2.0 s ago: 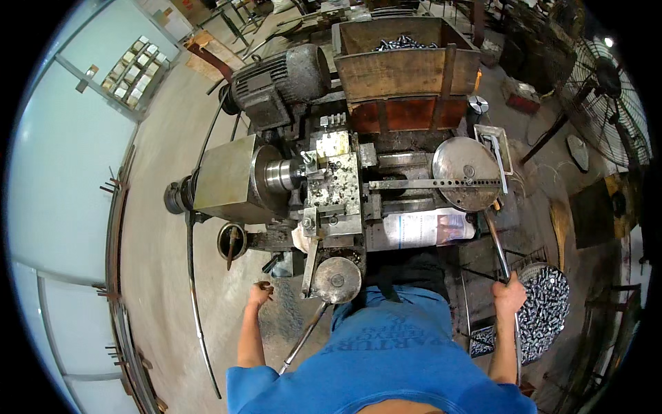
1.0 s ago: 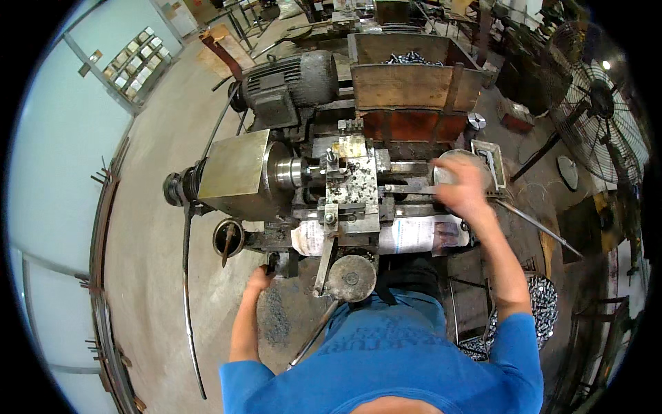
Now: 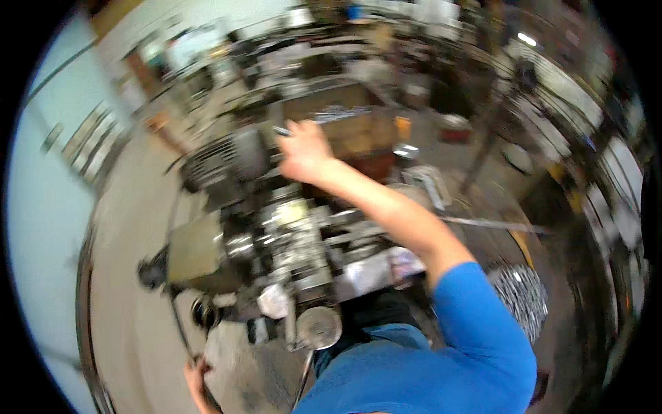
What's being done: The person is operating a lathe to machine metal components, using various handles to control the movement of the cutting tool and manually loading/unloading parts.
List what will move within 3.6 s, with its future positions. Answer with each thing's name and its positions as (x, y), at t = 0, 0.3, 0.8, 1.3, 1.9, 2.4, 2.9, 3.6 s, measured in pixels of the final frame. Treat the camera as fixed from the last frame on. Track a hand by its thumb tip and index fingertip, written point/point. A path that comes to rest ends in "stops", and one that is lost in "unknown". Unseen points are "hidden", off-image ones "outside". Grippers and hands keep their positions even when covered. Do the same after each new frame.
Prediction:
long dark collet lever: (186, 347) (166, 327) (185, 362) (197, 366) (211, 388) (173, 380) (178, 379) (178, 379)
small cylindrical metal part: hidden hidden (484, 273) (483, 229) (253, 241) (244, 243) (255, 244) (255, 244)
left hand: (203, 360)/(198, 356) (195, 351)/(193, 353) (193, 366)/(196, 366) (202, 359)/(204, 359) (223, 391)/(214, 393) (175, 392)/(175, 391) (284, 337)/(280, 320) (376, 367)/(384, 356)
right hand: (289, 164)/(285, 146) (370, 245)/(371, 218) (482, 277)/(486, 278) (490, 241)/(484, 235) (267, 256)/(265, 246) (244, 251)/(248, 244) (266, 295)/(252, 300) (317, 348)/(308, 350)

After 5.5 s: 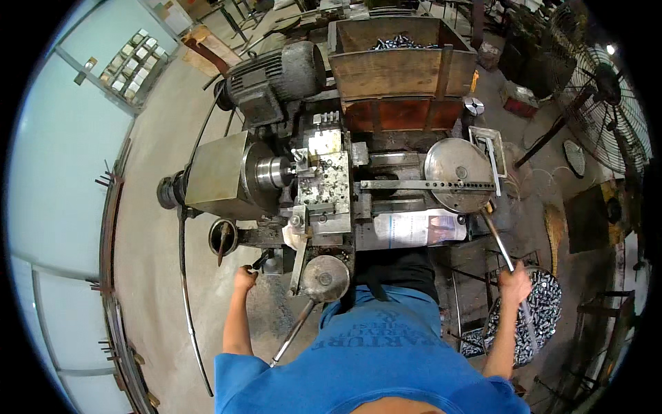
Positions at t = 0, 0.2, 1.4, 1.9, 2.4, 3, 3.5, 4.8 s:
shiny steel feed lever: (514, 274) (544, 218) stops
long dark collet lever: (184, 292) (184, 292) (198, 280) (199, 272) (185, 265) (188, 272) (202, 276) (179, 290)
small cylindrical metal part: (293, 171) (293, 171) (289, 165) (338, 82) hidden hidden hidden hidden
small cylindrical metal part: hidden hidden hidden hidden hidden (511, 289) (513, 217) (307, 157)
left hand: (258, 274)/(252, 268) (263, 264)/(256, 257) (203, 286)/(195, 291) (209, 277)/(210, 277) (202, 271)/(204, 271) (198, 272)/(201, 272) (209, 274)/(212, 275) (177, 298)/(176, 296)
right hand: (505, 275)/(515, 268) (537, 221)/(544, 212) (297, 186)/(296, 178) (344, 105)/(346, 92) (536, 233)/(541, 225) (507, 295)/(513, 294) (507, 244)/(505, 226) (289, 185)/(288, 177)

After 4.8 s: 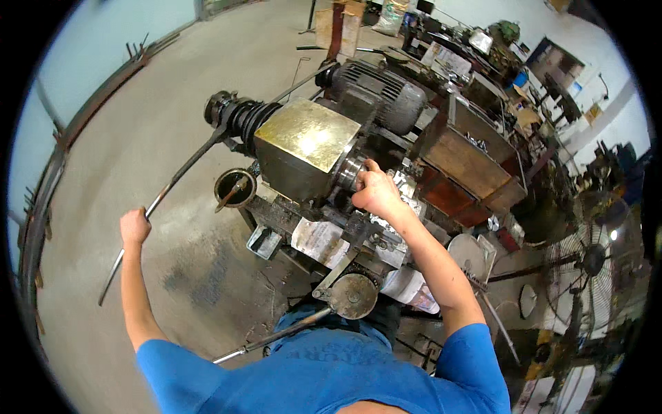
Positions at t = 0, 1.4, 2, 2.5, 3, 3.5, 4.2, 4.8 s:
shiny steel feed lever: (501, 326) (453, 358) (469, 351) (498, 327) stops
long dark collet lever: (149, 211) (158, 213) (158, 213) (158, 213) (158, 213) (176, 222) (193, 214) (184, 206)
small black switch handle: hidden (246, 235) (247, 235) (260, 235) (254, 245) (277, 244) hidden hidden
lathe tool carriage: (393, 226) (360, 210) (355, 208) (361, 214) (393, 218) stops
small cylindrical metal part: (361, 178) (347, 181) (347, 181) (347, 181) (347, 181) (346, 176) (489, 136) hidden
left hand: (143, 218)/(142, 215) (227, 270)/(224, 263) (234, 243)/(230, 233) (263, 247)/(251, 248) (245, 252)/(241, 245) (182, 225)/(170, 228) (200, 224)/(198, 225) (194, 223)/(189, 220)
right hand: (361, 197)/(362, 190) (443, 362)/(452, 360) (465, 348)/(472, 347) (486, 320)/(498, 315) (443, 248)/(448, 227) (358, 202)/(358, 194) (483, 169)/(493, 142) (454, 367)/(457, 368)

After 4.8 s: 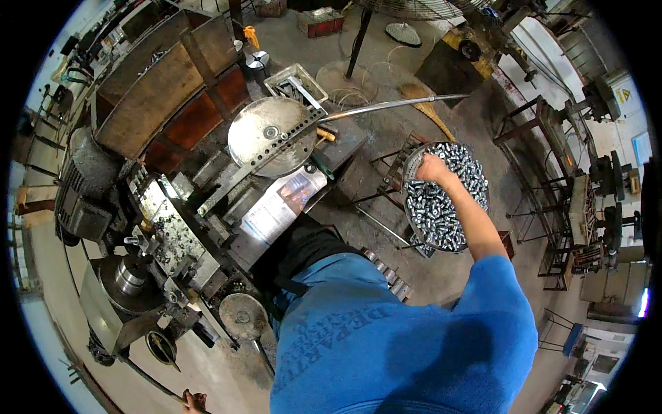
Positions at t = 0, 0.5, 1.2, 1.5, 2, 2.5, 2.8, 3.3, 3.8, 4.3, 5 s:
shiny steel feed lever: (395, 103) (395, 103) (395, 103) (395, 103) (395, 103) (395, 103) (395, 103) (395, 103) (402, 128) (395, 186) (392, 104)
long dark collet lever: (176, 396) (183, 401) outside outside outside (197, 413) outside (186, 413) stops
lathe tool carriage: (178, 234) (178, 234) (178, 234) (178, 234) (178, 234) (178, 234) (178, 234) (178, 234) (195, 223) (186, 228) (196, 221)
small cylindrical metal part: (422, 166) (410, 166) (198, 274) (176, 282) (148, 234) (142, 238) (143, 241) (148, 248) stops
left hand: (188, 393)/(188, 392) (184, 397)/(175, 398) (186, 301)/(203, 304) (169, 324)/(176, 322) (203, 413)/(202, 413) (206, 409)/(206, 411) outside (211, 340)/(209, 340) (227, 360)/(219, 358) (225, 356)/(220, 355) (214, 326)/(215, 331)
right hand: (417, 170)/(421, 164) (409, 174)/(410, 170) (221, 315)/(203, 309) (189, 305)/(174, 300) (155, 258)/(151, 249) (143, 270)/(141, 257) (143, 271)/(139, 262) (274, 155)/(265, 142) (397, 135)/(400, 125) (391, 195)/(398, 183) (369, 118)/(369, 93)

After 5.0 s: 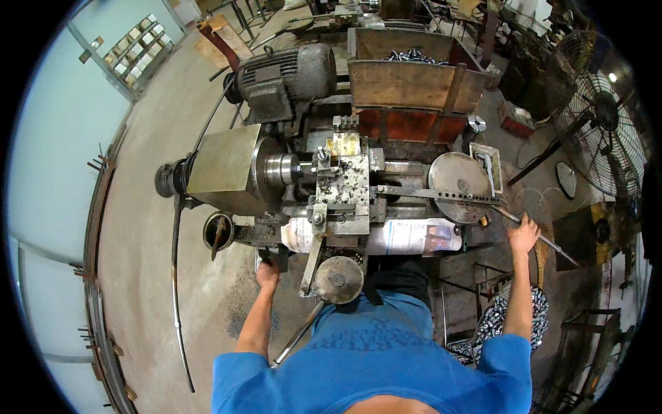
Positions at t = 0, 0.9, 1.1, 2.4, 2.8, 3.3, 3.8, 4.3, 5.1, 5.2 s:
long dark collet lever: (175, 287) (174, 292) (194, 286) (187, 271) (195, 281) (195, 285) (199, 310) (195, 304) (177, 288) (177, 288)
small black switch handle: (266, 258) (256, 266) (256, 266) hidden hidden hidden hidden hidden (266, 261) (250, 254)
small cylindrical metal part: (304, 168) (290, 171) (295, 168) hidden hidden hidden hidden hidden hidden hidden
small cylindrical metal part: hidden hidden hidden (505, 304) (506, 299) (410, 182) (307, 160) (308, 159) (304, 169) (304, 169)
left hand: (271, 262)/(266, 266) (176, 284)/(171, 290) (206, 287)/(196, 294) (193, 275)/(195, 274) (198, 281)/(199, 278) (207, 283)/(206, 282) (217, 310)/(207, 308) (207, 311)/(200, 310) (264, 266)/(261, 260) (257, 263)/(256, 260)
right hand: (515, 231)/(527, 213) (303, 190)/(302, 183) (305, 188)/(306, 182) (500, 311)/(503, 308) (502, 303)/(505, 301) (428, 216)/(413, 196) (308, 179)/(311, 169) (299, 170)/(309, 163) (450, 192)/(448, 181) (494, 208)/(493, 196)

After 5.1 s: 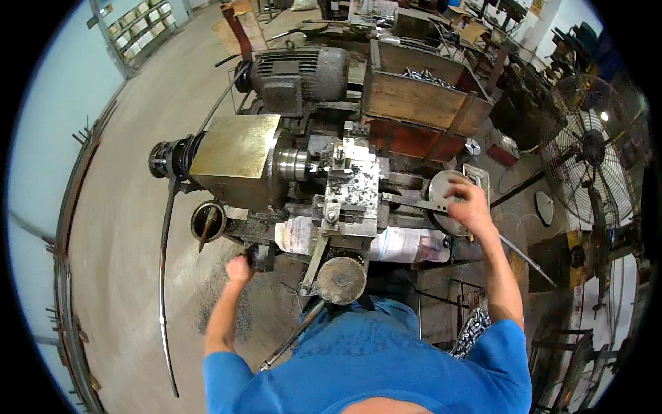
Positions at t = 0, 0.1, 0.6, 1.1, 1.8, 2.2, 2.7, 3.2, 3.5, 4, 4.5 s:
shiny steel feed lever: (522, 255) (522, 255) (498, 289) (477, 305) (516, 249) (524, 254) stops
long dark collet lever: (162, 282) (162, 282) (162, 282) (162, 282) (162, 282) (162, 282) (165, 273) (178, 269) (179, 266) (186, 257) (186, 257)
small black switch handle: (249, 258) (233, 249) (240, 256) (240, 256) (247, 259) (244, 258) (248, 258) (248, 258) (248, 258) hidden hidden
lathe tool carriage: (351, 189) (351, 189) (336, 191) (336, 189) (330, 192) (348, 185) stops
small cylindrical metal part: (313, 166) (313, 166) (313, 166) (313, 166) (313, 166) (313, 166) (298, 165) (338, 127) (417, 66) hidden hidden
left hand: (247, 263)/(245, 257) (240, 259)/(240, 256) (238, 291)/(231, 283) (241, 286)/(237, 280) (255, 258)/(246, 262) (249, 268)/(243, 266) (172, 271)/(162, 275) (190, 272)/(186, 275) (189, 267)/(187, 268) (174, 259)/(173, 258) (164, 257)/(165, 262)
right hand: (450, 204)/(448, 194) (483, 224)/(483, 213) (491, 292)/(499, 287) (468, 311)/(479, 306) (493, 251)/(509, 233) (454, 212)/(458, 188) (309, 184)/(309, 179) (348, 150)/(354, 140) (420, 120)/(415, 93) (497, 298)/(499, 298) (469, 322)/(469, 314)

